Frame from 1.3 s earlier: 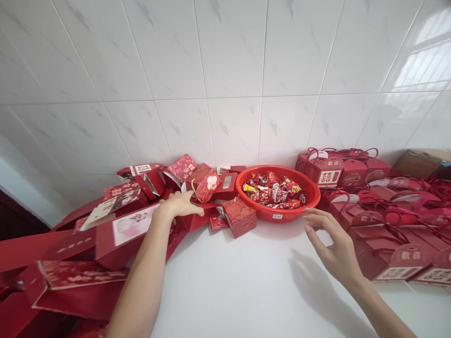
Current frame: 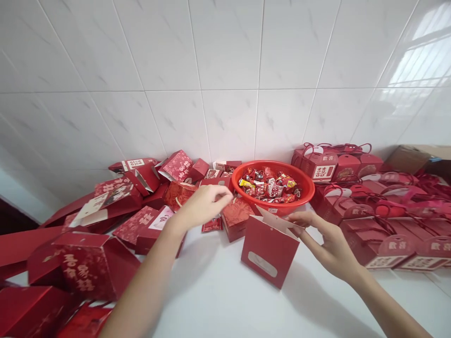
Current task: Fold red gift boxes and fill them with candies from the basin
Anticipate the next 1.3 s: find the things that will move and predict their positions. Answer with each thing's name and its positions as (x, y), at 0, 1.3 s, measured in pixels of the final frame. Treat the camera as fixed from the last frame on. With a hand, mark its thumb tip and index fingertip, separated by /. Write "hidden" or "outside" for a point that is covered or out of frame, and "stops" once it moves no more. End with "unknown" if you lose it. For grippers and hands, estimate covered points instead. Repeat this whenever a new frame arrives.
red gift box with window: (269, 248) (263, 255)
left hand: (235, 200)/(238, 203) (254, 175)/(247, 175)
right hand: (295, 229)/(289, 220) (267, 177)/(268, 180)

